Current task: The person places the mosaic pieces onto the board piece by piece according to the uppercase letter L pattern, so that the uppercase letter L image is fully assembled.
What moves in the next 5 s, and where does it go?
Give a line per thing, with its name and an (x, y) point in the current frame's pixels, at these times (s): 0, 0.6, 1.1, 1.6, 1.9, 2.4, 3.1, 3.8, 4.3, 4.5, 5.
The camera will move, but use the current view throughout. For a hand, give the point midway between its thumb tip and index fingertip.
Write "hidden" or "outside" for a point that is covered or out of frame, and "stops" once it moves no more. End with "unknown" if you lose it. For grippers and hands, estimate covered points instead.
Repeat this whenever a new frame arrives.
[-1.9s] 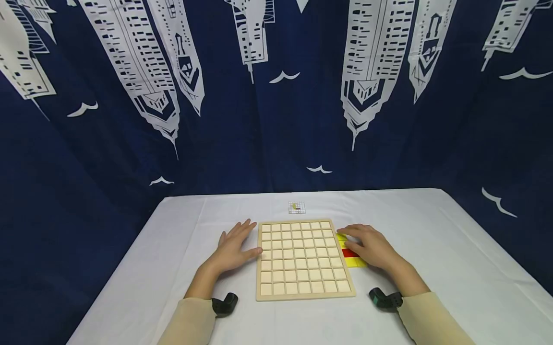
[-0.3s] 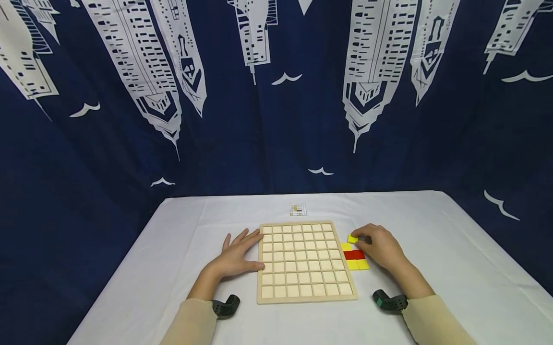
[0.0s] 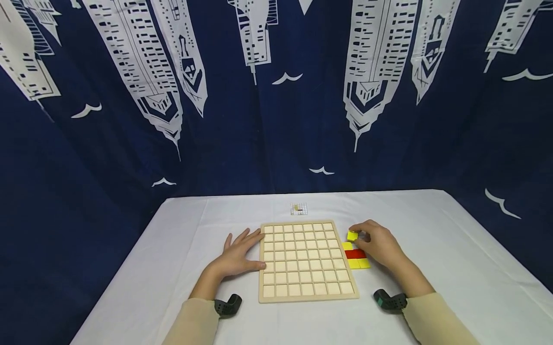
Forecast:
yellow square mosaic tile: (352, 236) (336, 230) (315, 230) (299, 232) (292, 234) stops
right hand: (359, 236) (342, 231) (322, 231) (306, 232) (298, 235) (296, 236) (298, 234) (325, 228) (341, 232) (344, 234) (351, 241)

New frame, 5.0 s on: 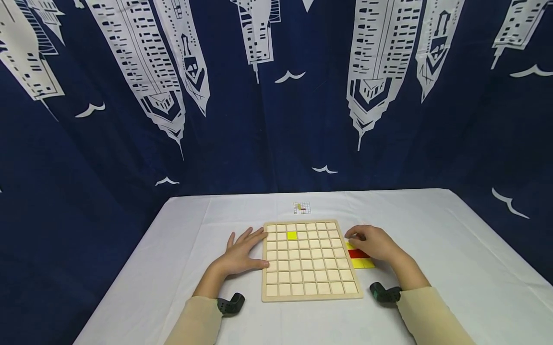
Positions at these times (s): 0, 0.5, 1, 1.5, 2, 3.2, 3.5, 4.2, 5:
yellow square mosaic tile: (350, 246) (350, 246) (351, 245) (350, 244) (340, 239) (301, 244) (296, 244) (295, 245) (292, 245)
right hand: (354, 240) (355, 243) (356, 246) (356, 245) (347, 240) (307, 243) (304, 243) stops

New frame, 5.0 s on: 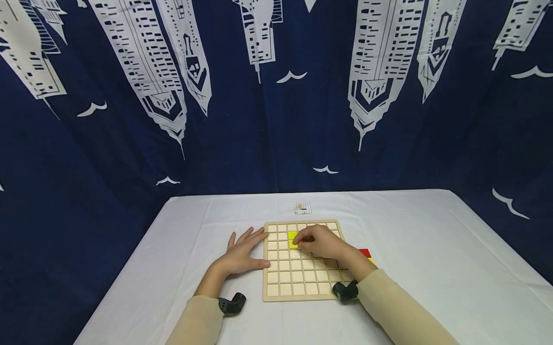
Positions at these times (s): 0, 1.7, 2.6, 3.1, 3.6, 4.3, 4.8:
yellow square mosaic tile: (372, 261) (372, 261) (366, 260) (363, 253) (366, 255) (360, 249) (343, 246)
right hand: (302, 245) (357, 245) (361, 262) (361, 254) (365, 256) (359, 251) (345, 248)

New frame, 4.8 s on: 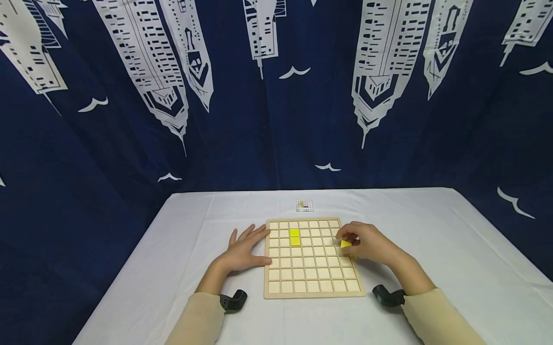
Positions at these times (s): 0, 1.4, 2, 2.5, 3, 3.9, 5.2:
yellow square mosaic tile: (346, 244) (298, 250) stops
right hand: (347, 246) (300, 253) (301, 255) (303, 250) (322, 238) (360, 243) (366, 256)

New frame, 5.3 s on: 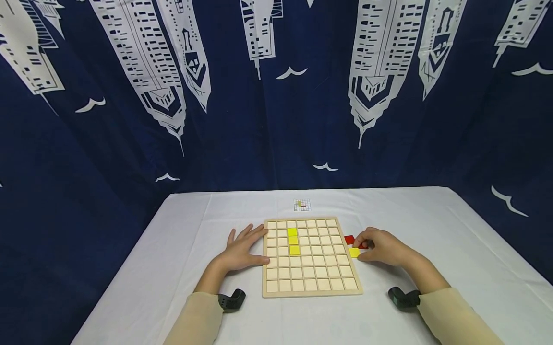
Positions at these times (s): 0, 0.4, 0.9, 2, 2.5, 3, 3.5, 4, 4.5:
yellow square mosaic tile: (354, 252) (354, 251) (344, 250) (316, 254) (307, 255) (299, 259) (296, 260) stops
right hand: (363, 254) (362, 252) (352, 251) (326, 256) (315, 257) (307, 261) stops

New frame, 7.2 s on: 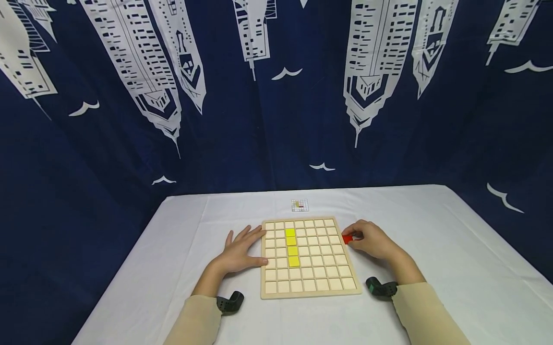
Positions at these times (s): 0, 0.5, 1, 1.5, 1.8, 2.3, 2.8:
red square mosaic tile: (347, 239) (342, 238) (333, 239) (322, 246) (316, 250) (308, 257) (306, 259)
right hand: (352, 240) (346, 238) (337, 241) (326, 247) (320, 252) (313, 259) (310, 261)

